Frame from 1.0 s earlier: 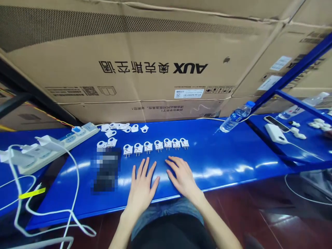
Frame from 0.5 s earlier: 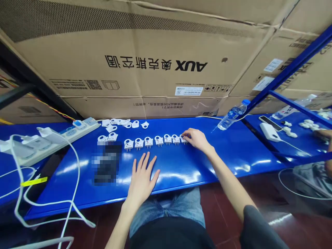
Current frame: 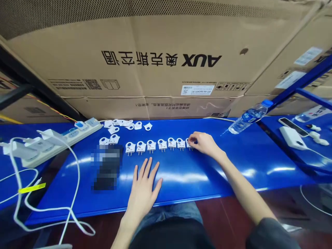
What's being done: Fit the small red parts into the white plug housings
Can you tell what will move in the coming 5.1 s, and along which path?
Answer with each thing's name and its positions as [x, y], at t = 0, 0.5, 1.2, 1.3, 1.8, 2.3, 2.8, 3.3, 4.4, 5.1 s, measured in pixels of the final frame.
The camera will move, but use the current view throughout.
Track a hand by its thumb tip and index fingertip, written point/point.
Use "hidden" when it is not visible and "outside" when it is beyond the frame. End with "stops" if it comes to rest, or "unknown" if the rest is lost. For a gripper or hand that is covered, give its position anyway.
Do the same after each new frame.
right hand: [190, 141]/[189, 142] [184, 142]/[181, 143] [182, 142]/[181, 143] [182, 142]/[180, 143] [173, 141]/[170, 141] [171, 142]/[171, 144] [174, 152]/[173, 154] [179, 155]/[176, 156] [163, 142]/[161, 144] [155, 140]/[152, 141]

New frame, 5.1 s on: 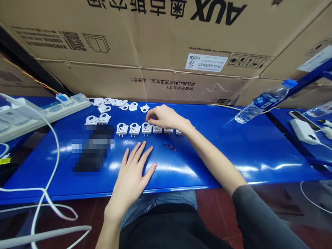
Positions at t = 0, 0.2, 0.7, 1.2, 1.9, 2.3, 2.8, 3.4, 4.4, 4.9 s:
right hand: [150, 121]/[147, 122] [145, 124]/[143, 125] [148, 124]/[145, 126] [147, 122]/[145, 124] [133, 123]/[131, 127] [156, 135]/[155, 138] [124, 124]/[122, 126] [123, 127]/[121, 128] [168, 139]/[163, 141] [167, 151]/[168, 142]

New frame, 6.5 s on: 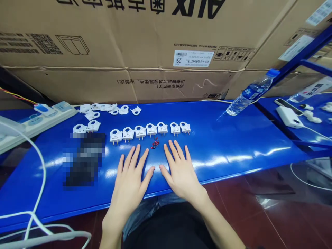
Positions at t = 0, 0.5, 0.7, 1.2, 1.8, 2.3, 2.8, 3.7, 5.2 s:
white plug housing: [185, 127] [185, 127] [185, 127] [185, 127] [185, 127] [185, 127] [184, 126] [157, 161] [156, 160]
left hand: [152, 167]/[149, 148] [153, 167]/[149, 149] [152, 167]/[148, 149] [119, 159]/[128, 143] [114, 167]/[126, 143] [150, 166]/[143, 147] [149, 165]/[143, 148] stops

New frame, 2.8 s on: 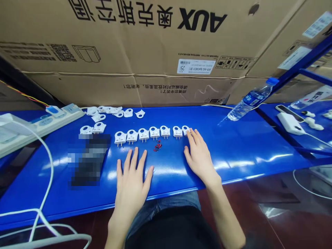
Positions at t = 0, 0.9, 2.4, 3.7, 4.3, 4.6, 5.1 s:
white plug housing: [186, 130] [159, 163] [158, 162] [160, 163] [167, 161] [188, 147] [185, 131]
left hand: [152, 167]/[146, 150] [151, 167]/[145, 152] [153, 168]/[146, 152] [152, 171]/[154, 162] stops
right hand: [187, 146]/[186, 131] [165, 152]/[156, 144] [160, 161]/[153, 159] [158, 167]/[155, 162] [168, 168]/[167, 165] [189, 151]/[189, 150] [186, 134]/[187, 134]

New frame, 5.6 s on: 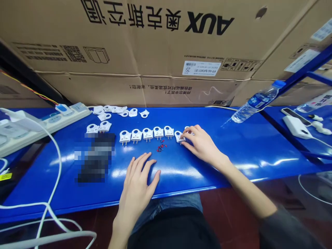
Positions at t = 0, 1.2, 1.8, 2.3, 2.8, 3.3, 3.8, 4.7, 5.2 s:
white plug housing: [179, 136] [163, 162] stops
right hand: [182, 141]/[181, 138] [169, 147]/[167, 146] [169, 150]/[162, 150] [165, 153]/[161, 152] [161, 161]/[158, 156] [162, 157]/[159, 158] [160, 160]/[158, 162] [163, 156]/[158, 157] [163, 159]/[159, 161]

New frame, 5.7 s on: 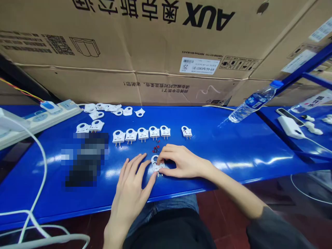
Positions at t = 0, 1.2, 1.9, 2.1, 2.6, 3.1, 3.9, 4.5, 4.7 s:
white plug housing: [158, 163] [177, 132] stops
white plug housing: [165, 131] [165, 131] [167, 137] [166, 145] [157, 163] stops
right hand: [159, 171]/[158, 166] [179, 136]/[180, 136] [169, 145]/[170, 139] [167, 153]/[168, 148] [165, 150]/[158, 143] [165, 150]/[162, 149] [163, 152]/[160, 151] [158, 159]/[155, 160] [157, 162]/[154, 162]

